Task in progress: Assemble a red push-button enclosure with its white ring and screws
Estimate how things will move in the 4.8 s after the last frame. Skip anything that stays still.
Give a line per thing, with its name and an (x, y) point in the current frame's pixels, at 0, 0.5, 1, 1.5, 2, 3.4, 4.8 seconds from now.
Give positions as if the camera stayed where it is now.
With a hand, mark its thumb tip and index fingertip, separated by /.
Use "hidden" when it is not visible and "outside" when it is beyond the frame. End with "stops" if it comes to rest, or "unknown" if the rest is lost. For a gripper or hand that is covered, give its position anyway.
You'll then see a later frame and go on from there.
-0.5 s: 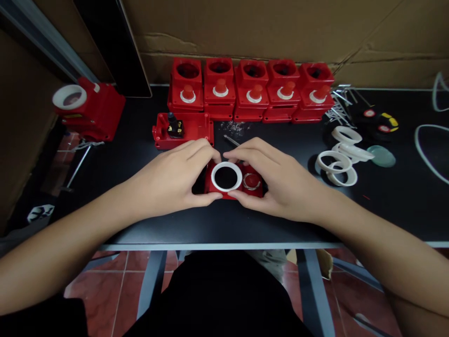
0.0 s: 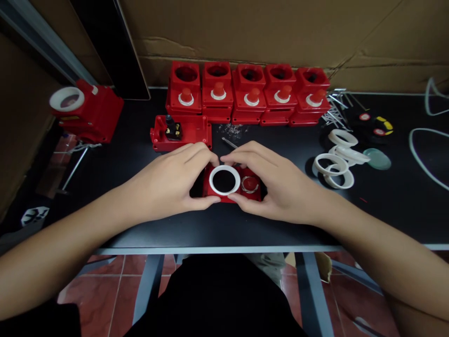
right hand: (227, 198)/(220, 167) (222, 199)/(220, 164) (222, 201)/(220, 166) (223, 198)/(220, 171) (223, 197)/(220, 174) stops

